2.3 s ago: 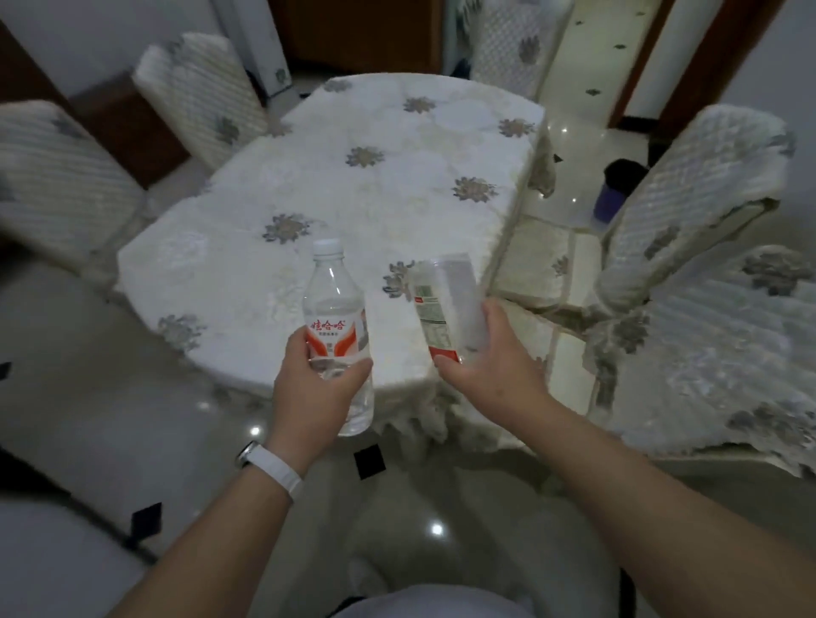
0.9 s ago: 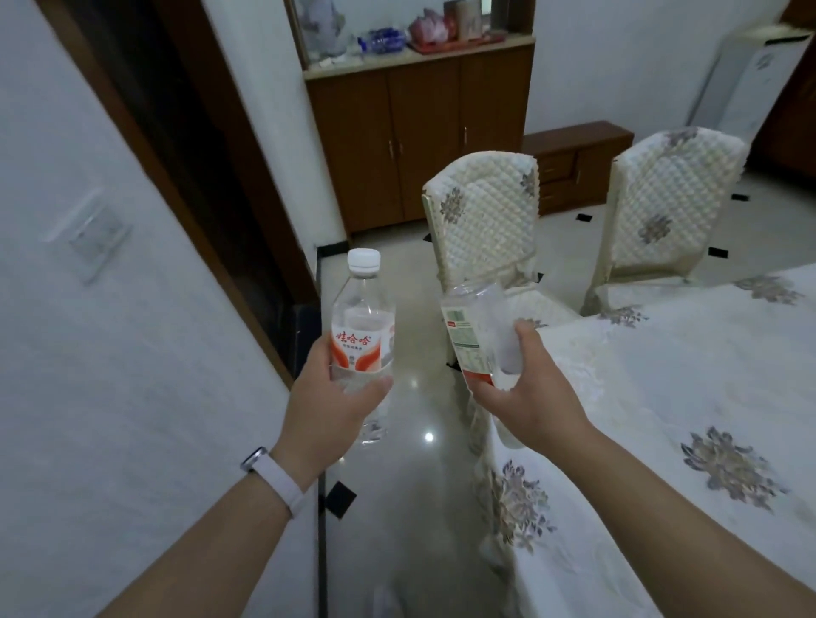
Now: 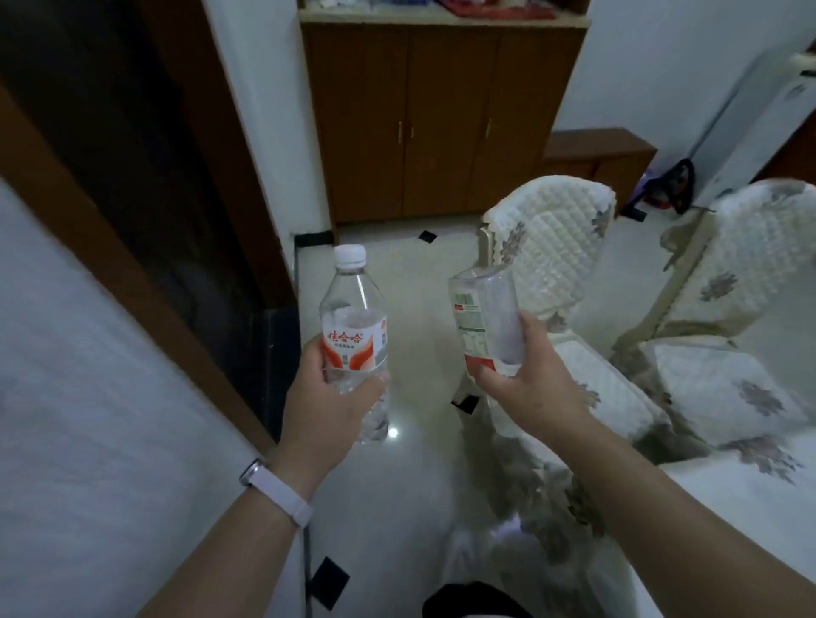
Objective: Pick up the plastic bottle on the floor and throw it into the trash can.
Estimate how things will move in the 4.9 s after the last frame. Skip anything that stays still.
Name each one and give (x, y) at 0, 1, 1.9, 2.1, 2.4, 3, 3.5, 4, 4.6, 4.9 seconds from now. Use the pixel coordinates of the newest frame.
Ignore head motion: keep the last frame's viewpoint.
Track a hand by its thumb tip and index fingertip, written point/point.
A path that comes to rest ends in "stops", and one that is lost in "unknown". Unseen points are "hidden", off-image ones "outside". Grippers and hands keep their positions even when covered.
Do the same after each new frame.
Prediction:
clear water bottle with white cap and red-white label: (354, 345) (369, 145) (360, 91) (383, 86) (432, 74) (555, 62) (624, 70) (695, 81) (814, 82) outside
clear plastic bottle with green-red label: (490, 326) (432, 144) (406, 93) (423, 94) (471, 80) (590, 88) (656, 78) (719, 102) outside outside
left hand: (385, 377)/(354, 336) (384, 163)/(368, 141) (368, 101)/(362, 90) (388, 97)/(384, 84) (436, 85)/(434, 71) (552, 74)/(558, 61) (618, 78)/(626, 70) (686, 89)/(696, 81) (805, 91)/outside outside
right hand: (465, 360)/(497, 314) (423, 162)/(438, 139) (400, 107)/(413, 88) (416, 107)/(429, 90) (462, 91)/(476, 79) (575, 96)/(593, 91) (640, 86)/(661, 79) (700, 106)/(723, 103) outside outside

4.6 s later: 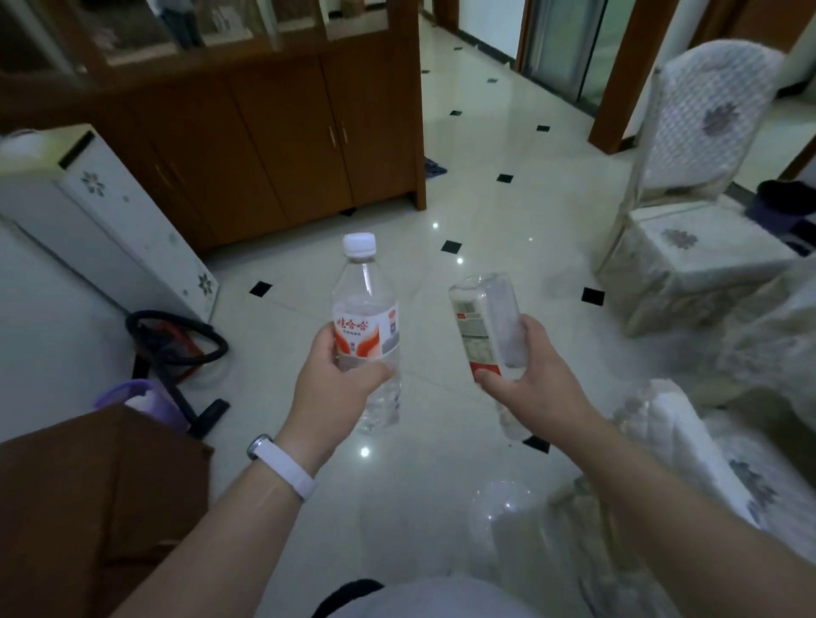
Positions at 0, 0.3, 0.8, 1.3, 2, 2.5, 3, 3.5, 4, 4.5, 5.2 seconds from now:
clear water bottle with white cap and red-white label: (365, 333) (362, 269) (375, 167) (444, 126) (520, 75) (545, 40) (585, 26) outside outside outside outside
clear plastic bottle with green-red label: (490, 334) (468, 267) (453, 181) (510, 137) (579, 79) (599, 29) (627, 27) outside outside outside outside
left hand: (392, 365)/(371, 330) (382, 292)/(368, 265) (382, 183)/(376, 161) (450, 137)/(447, 120) (524, 86)/(523, 71) (546, 48)/(547, 38) (585, 34)/(587, 24) outside outside outside outside
right hand: (477, 368)/(507, 321) (457, 294)/(482, 259) (434, 191)/(466, 172) (496, 149)/(517, 136) (563, 83)/(585, 80) (585, 36)/(605, 23) (612, 30)/(634, 25) outside outside outside outside

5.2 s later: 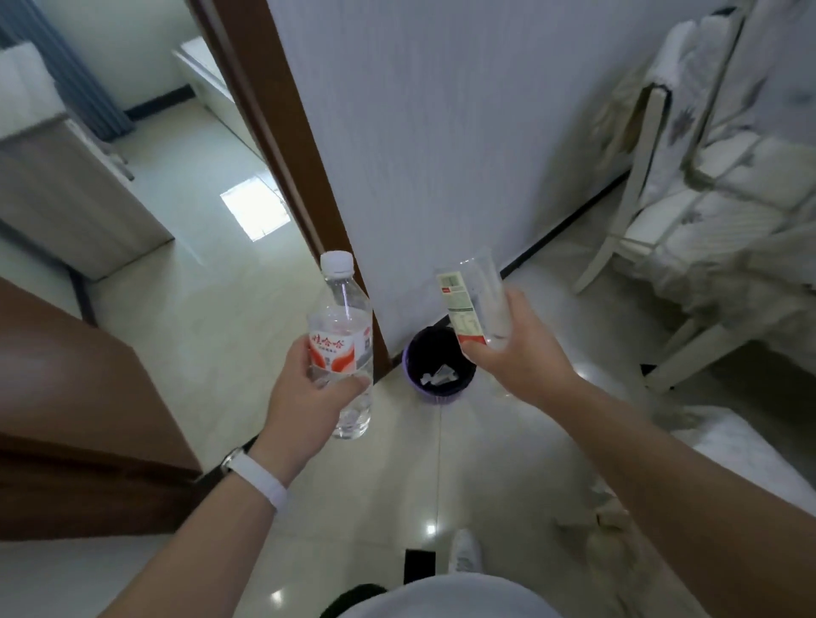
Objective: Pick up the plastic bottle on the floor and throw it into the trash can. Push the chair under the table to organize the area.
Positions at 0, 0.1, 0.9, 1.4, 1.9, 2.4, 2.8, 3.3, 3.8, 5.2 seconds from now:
clear water bottle with white cap and red-white label: (340, 347) (358, 323) (414, 242) (429, 307) (441, 348) (428, 360) stops
clear plastic bottle with green-red label: (474, 305) (479, 300) (469, 268) (471, 322) (462, 354) (453, 361) stops
dining chair with white quilted cover: (720, 465) (720, 465) (720, 465) (720, 465) (720, 465) (720, 465) (720, 465) (720, 465) (720, 465) outside
left hand: (364, 382)/(343, 342) (381, 355)/(360, 319) (415, 248)/(416, 228) (435, 316)/(429, 303) (442, 354)/(438, 340) (440, 337)/(444, 328) (452, 303)/(462, 296) (511, 310)/(534, 303) (590, 564)/(640, 556) outside
right hand: (463, 341)/(488, 302) (466, 327)/(493, 290) (444, 258)/(471, 250) (453, 318)/(477, 312) (450, 354)/(466, 350) (462, 345)/(475, 344) (492, 313)/(511, 309) (545, 353)/(583, 365) outside outside

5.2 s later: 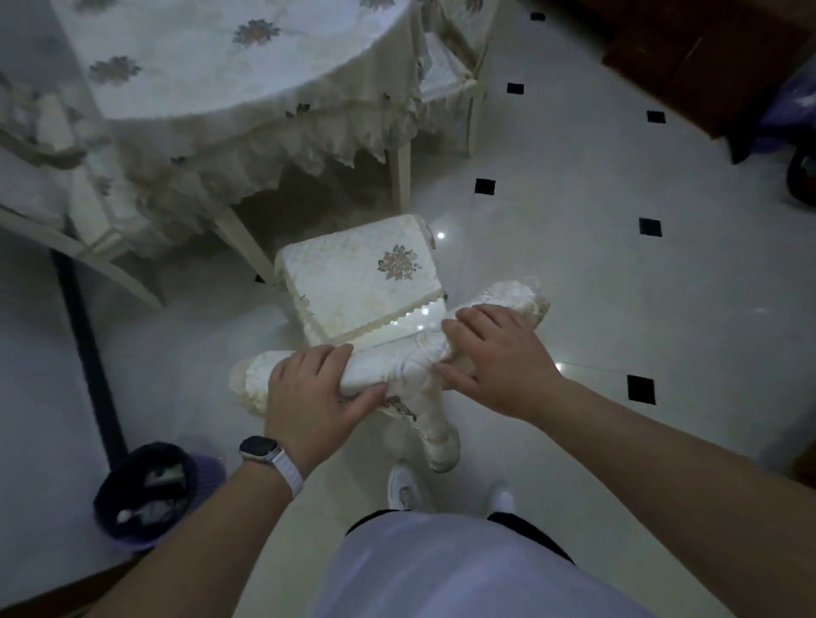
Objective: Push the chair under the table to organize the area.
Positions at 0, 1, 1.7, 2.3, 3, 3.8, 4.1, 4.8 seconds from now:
dining chair with white quilted cover: (389, 344) (385, 342) (375, 282) (372, 258) (368, 231) (354, 213) (354, 207) (347, 216)
left hand: (380, 385)/(348, 357) (381, 362)/(347, 349) (342, 223)/(313, 229) (368, 156)/(338, 173) (386, 88)/(354, 115) (320, 74)/(300, 94) (309, 81)/(291, 93) (322, 73)/(301, 82)
right hand: (438, 364)/(452, 328) (433, 348)/(448, 320) (395, 211)/(411, 197) (410, 140)/(432, 136) (421, 71)/(436, 74) (358, 66)/(378, 65) (343, 63)/(365, 66) (353, 62)/(367, 62)

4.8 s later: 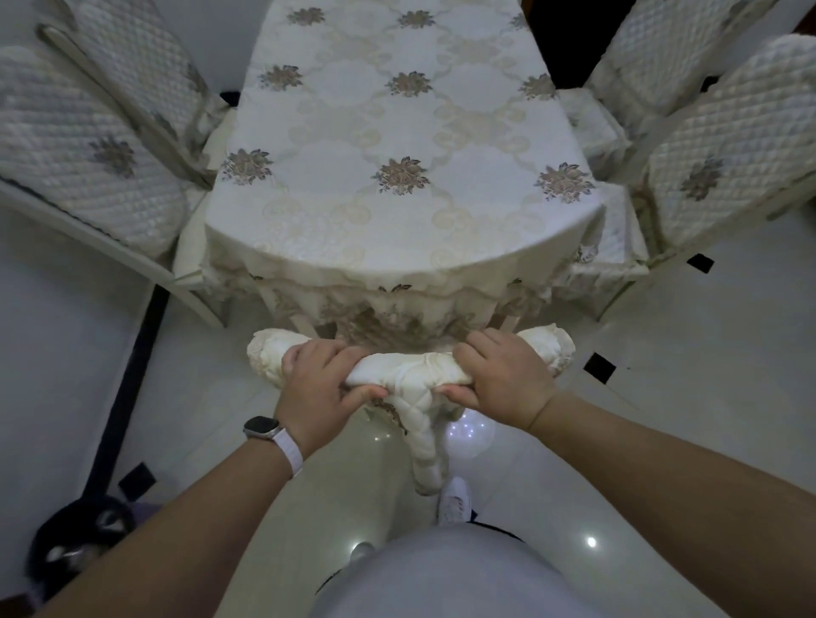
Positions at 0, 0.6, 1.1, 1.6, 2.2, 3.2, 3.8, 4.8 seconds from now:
dining chair with white quilted cover: (408, 376) (416, 392) (431, 404) (402, 389) stops
left hand: (385, 381)/(365, 355) (393, 412)/(375, 389) (416, 448)/(416, 409) (604, 470)/(607, 428) outside outside outside outside
right hand: (438, 378)/(468, 357) (447, 409)/(474, 388) (483, 473)/(498, 434) (677, 489)/(683, 446) outside outside outside outside

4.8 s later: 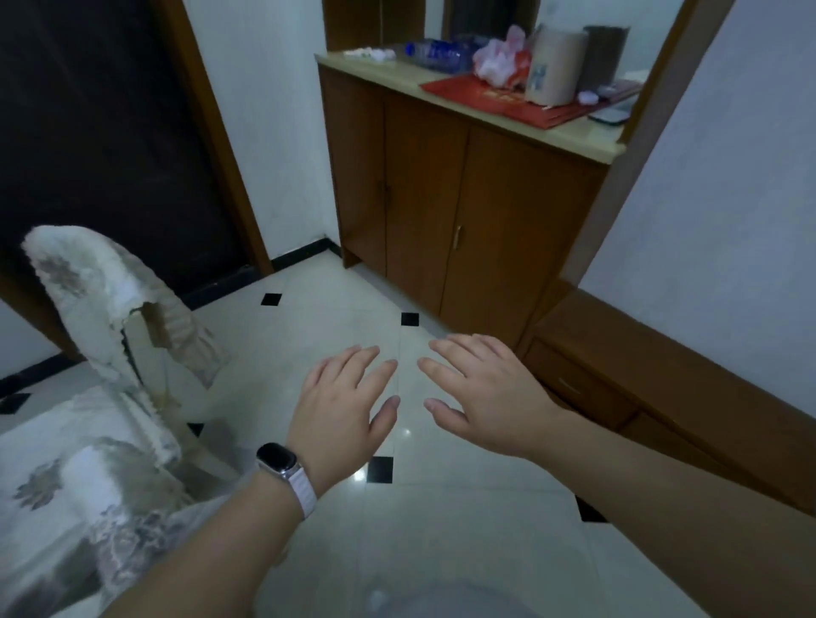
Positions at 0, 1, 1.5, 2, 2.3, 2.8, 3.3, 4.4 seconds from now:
dining chair with white quilted cover and floral top: (115, 522) (115, 522) (115, 522) (130, 561) (122, 587) (69, 607) outside outside
left hand: (390, 398)/(385, 367) (201, 383)/(164, 386) (170, 523)/(132, 560) (142, 600)/outside (134, 617)/outside outside outside outside
right hand: (430, 399)/(429, 365) (238, 336)/(214, 333) (187, 411)/(153, 421) (141, 509)/(103, 521) (133, 542)/(100, 540) (81, 566)/(52, 556) outside outside

